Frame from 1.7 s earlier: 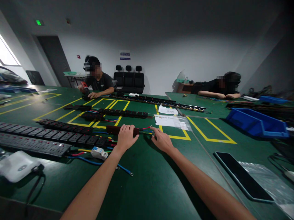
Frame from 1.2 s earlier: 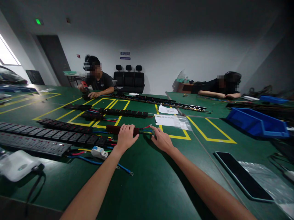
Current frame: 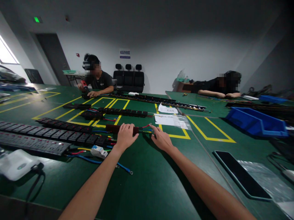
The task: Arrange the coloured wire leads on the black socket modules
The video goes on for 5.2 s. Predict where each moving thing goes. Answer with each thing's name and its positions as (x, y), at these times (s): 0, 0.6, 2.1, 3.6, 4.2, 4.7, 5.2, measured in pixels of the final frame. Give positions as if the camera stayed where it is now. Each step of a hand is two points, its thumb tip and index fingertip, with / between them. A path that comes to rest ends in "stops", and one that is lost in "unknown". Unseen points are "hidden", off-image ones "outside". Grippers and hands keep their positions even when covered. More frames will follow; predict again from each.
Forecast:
right hand: (153, 135)/(150, 124) (154, 134)/(152, 129) (153, 134)/(151, 125) (153, 134)/(150, 125) (154, 134)/(151, 129) (154, 133)/(154, 131) (154, 132)/(154, 131)

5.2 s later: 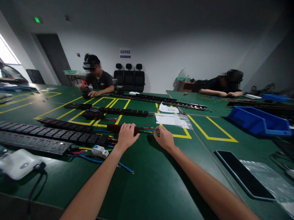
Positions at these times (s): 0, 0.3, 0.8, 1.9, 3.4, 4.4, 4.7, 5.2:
left hand: (139, 133)/(136, 128) (139, 133)/(136, 128) (139, 133)/(136, 128) (138, 133)/(135, 128) (137, 133)/(137, 124) (137, 131)/(140, 120) (139, 132)/(142, 122) (139, 131)/(142, 120)
right hand: (155, 132)/(155, 131) (155, 132)/(154, 130) (154, 133)/(152, 128) (155, 134)/(153, 129) (155, 133)/(153, 130) (157, 124)/(155, 128) (158, 123)/(156, 125) (161, 122)/(158, 125)

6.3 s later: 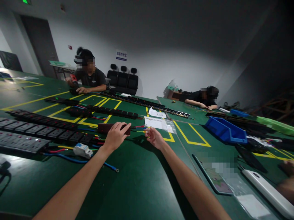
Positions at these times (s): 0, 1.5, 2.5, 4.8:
dark reddish-black socket module with coloured leads: (114, 129) (115, 132) (77, 116) (63, 115)
left hand: (126, 134)/(132, 124) (128, 139)/(133, 128) (89, 121)/(94, 112) (89, 117)/(92, 110)

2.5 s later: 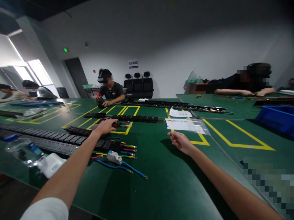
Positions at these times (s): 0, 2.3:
dark reddish-black socket module with coloured leads: (106, 125) (96, 126)

